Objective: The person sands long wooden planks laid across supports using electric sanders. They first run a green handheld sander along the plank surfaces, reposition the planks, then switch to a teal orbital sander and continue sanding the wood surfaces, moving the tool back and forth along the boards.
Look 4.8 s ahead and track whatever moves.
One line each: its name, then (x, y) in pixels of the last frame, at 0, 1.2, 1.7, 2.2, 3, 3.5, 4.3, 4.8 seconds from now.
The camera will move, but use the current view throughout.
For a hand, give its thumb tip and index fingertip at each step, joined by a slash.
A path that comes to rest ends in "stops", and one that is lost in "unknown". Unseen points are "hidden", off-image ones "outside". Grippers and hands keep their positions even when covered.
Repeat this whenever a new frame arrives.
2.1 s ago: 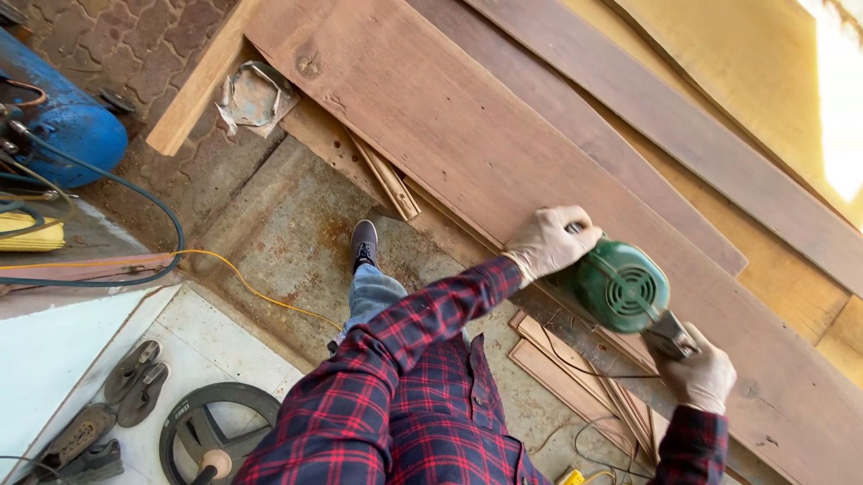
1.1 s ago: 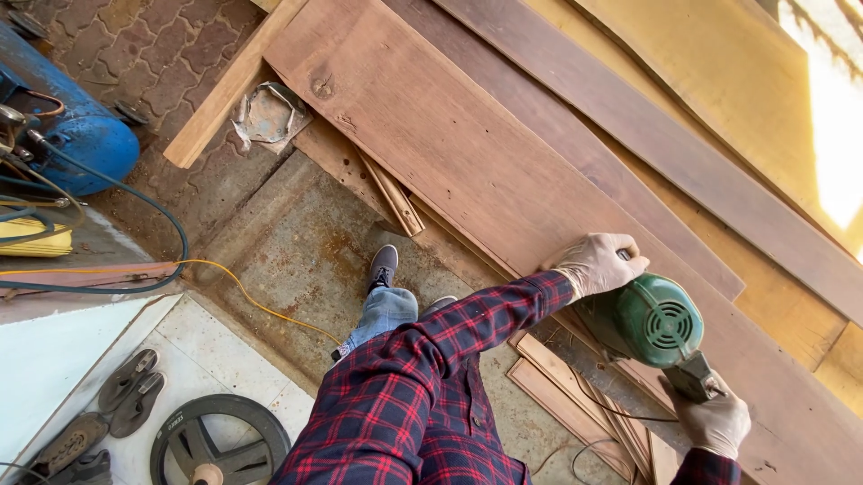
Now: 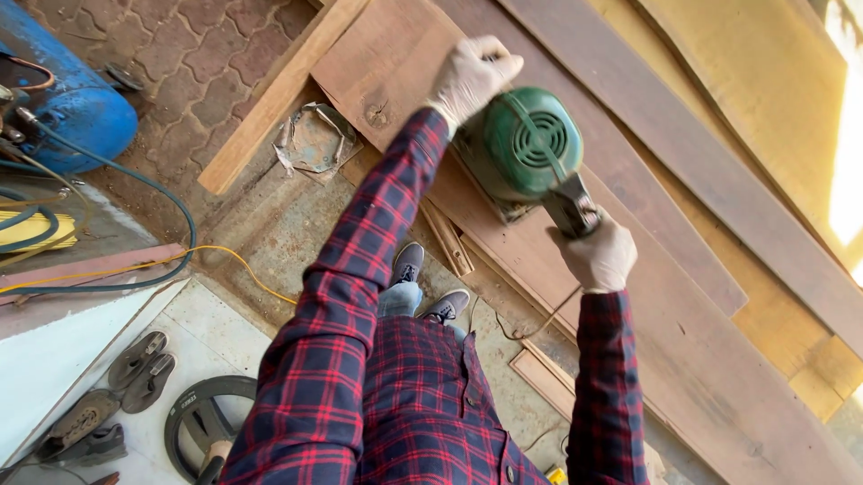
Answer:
green handheld sander: (530, 148) (541, 252) (629, 314) (664, 359) (763, 456) outside outside outside
left hand: (516, 60)/(507, 74) (534, 177)/(529, 181) (626, 244)/(619, 250) (675, 309)/(663, 309) (790, 423)/(775, 418) (843, 476)/(824, 470) outside outside
right hand: (550, 232)/(580, 212) (584, 325)/(596, 320) (654, 378)/(672, 376) (681, 408)/(701, 408) outside outside outside outside

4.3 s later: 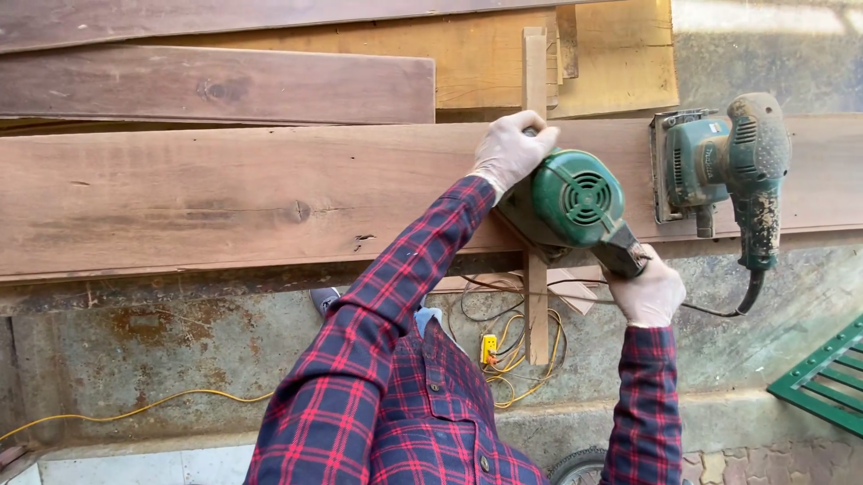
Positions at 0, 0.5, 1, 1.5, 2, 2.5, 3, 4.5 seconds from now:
green handheld sander: (573, 202) (608, 199) (536, 179) (427, 182) (325, 186) (208, 191) (105, 227) (457, 217)
left hand: (555, 131)/(547, 137) (629, 119)/(617, 124) (543, 97)/(535, 103) (428, 96)/(424, 102) (334, 96)/(330, 103) (210, 98)/(213, 103) (102, 137)/(107, 144) (461, 131)/(452, 138)
right hand: (607, 263)/(627, 251) (591, 276)/(619, 273) (537, 261)/(568, 251) (452, 266)/(480, 253) (369, 273)/(397, 259) (285, 277)/(314, 263) (218, 301)/(236, 280) (521, 285)/(500, 266)

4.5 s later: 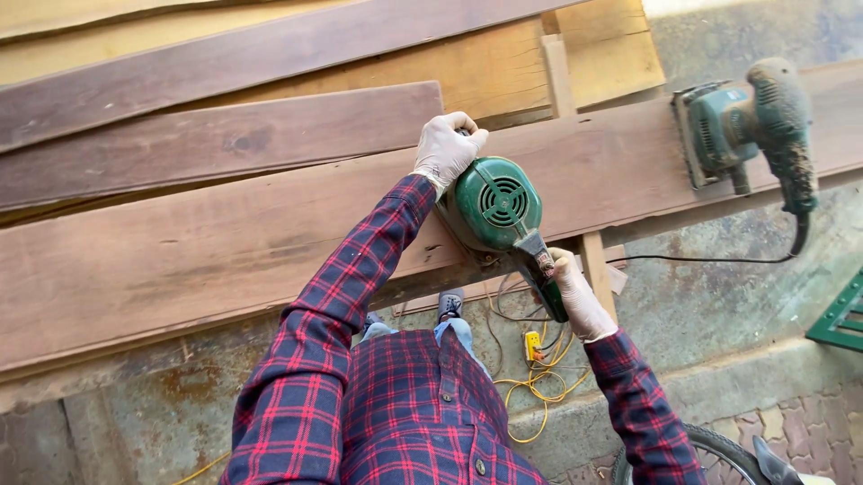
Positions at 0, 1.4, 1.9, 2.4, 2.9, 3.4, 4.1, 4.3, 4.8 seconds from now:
green handheld sander: (495, 209) (555, 178) (506, 183) (422, 218) (424, 258) stops
long wide reddish-brown plank: (324, 236) (324, 236) (324, 236) (324, 236) (324, 236) (324, 236) (324, 236) (185, 342) (257, 275)
left hand: (484, 133)/(476, 141) (556, 113)/(541, 120) (485, 113)/(478, 117) (363, 120)/(367, 134) (275, 329)/(283, 320) (260, 389)/(267, 373) (216, 349)/(228, 340) (194, 356)/(204, 351) (231, 342)/(246, 341)
right hand: (564, 263)/(538, 254) (556, 269)/(563, 253) (521, 269)/(527, 250) (440, 313)/(451, 276) (576, 394)/(581, 383) (530, 442)/(539, 427) (356, 335)/(353, 303) (279, 273)/(276, 232) (336, 224)/(357, 207)

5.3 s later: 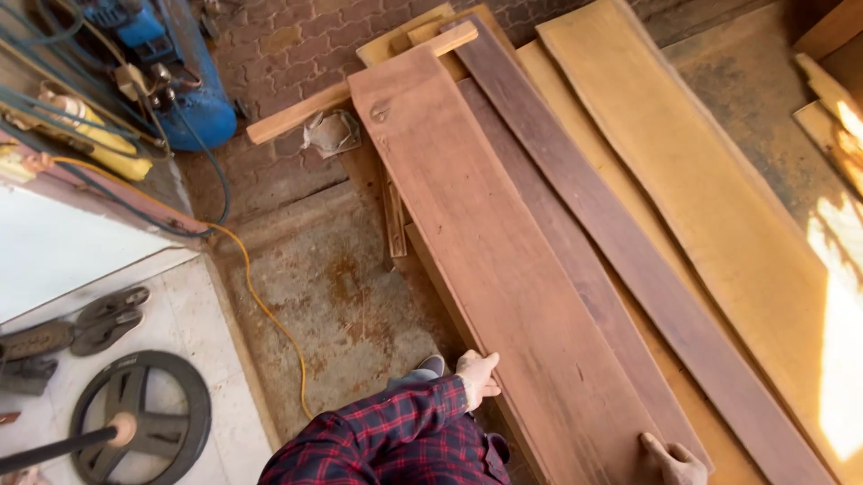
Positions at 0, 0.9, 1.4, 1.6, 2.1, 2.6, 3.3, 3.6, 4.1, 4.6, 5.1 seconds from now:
long wide reddish-brown plank: (560, 344) (523, 356) (513, 347) (598, 462) (558, 416) (564, 421) (598, 479) (600, 470) outside stops
left hand: (495, 352)/(488, 359) (447, 301)/(442, 309) (442, 283)/(439, 292) (550, 317)/(553, 312) (627, 389)/(619, 377) (620, 389)/(613, 376) (585, 283)/(581, 274) (603, 284)/(603, 275) outside (762, 437)/(744, 439) outside
right hand: (645, 436)/(653, 450) (589, 382)/(595, 399) (607, 355)/(634, 358) (635, 400)/(652, 407) outside/(549, 484) outside/(540, 484) (525, 378)/(506, 371) (515, 372)/(499, 362) outside outside outside

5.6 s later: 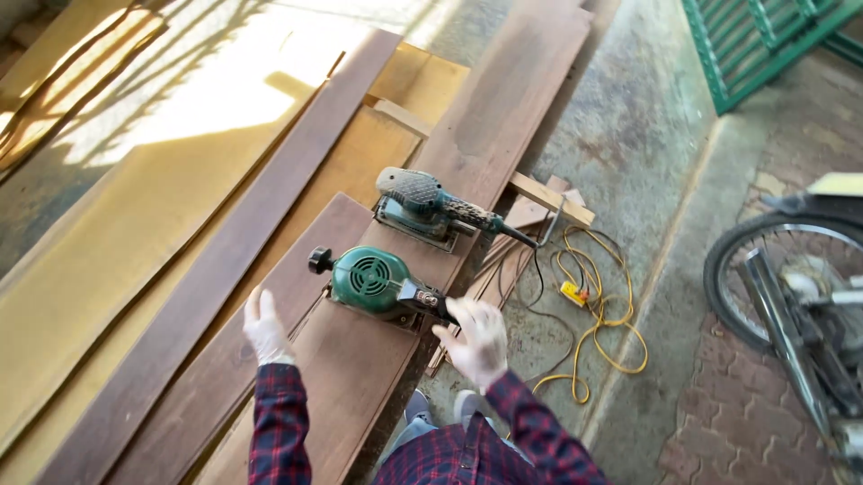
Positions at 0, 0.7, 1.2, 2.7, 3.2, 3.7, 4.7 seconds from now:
teal orbital sander: (421, 207) (421, 207) (421, 207) (421, 207) (421, 207) (421, 207) (255, 288)
long wide reddish-brown plank: (364, 337) (306, 451) (335, 441) (352, 402) (300, 472) (303, 466) (565, 106)
left hand: (266, 293)/(261, 286) (321, 346)/(317, 348) (334, 330)/(334, 331) (248, 444)/(245, 441) (307, 353)/(307, 355) (309, 356)/(310, 357) (210, 371)/(201, 355)

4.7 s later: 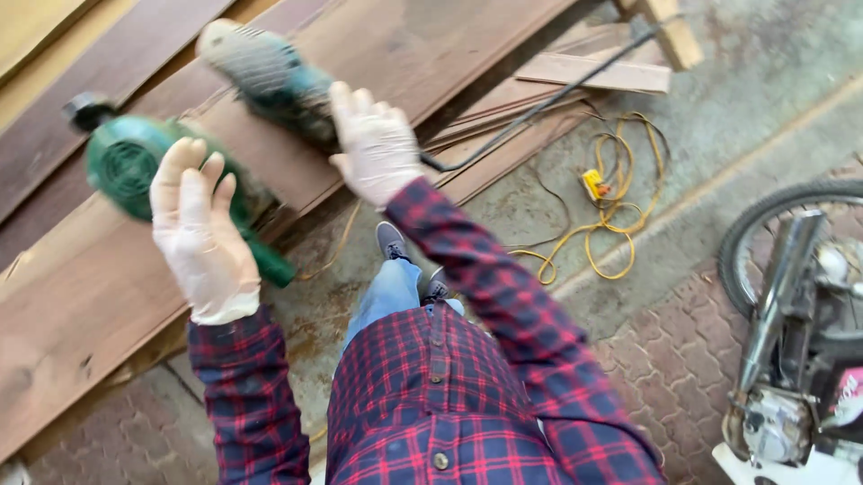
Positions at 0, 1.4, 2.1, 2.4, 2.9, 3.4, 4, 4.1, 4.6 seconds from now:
teal orbital sander: (276, 84) (791, 90) outside outside outside outside outside outside outside
left hand: (186, 174)/(180, 146) outside outside outside outside outside outside outside outside
right hand: (333, 154)/(342, 83) outside outside outside outside outside outside outside outside

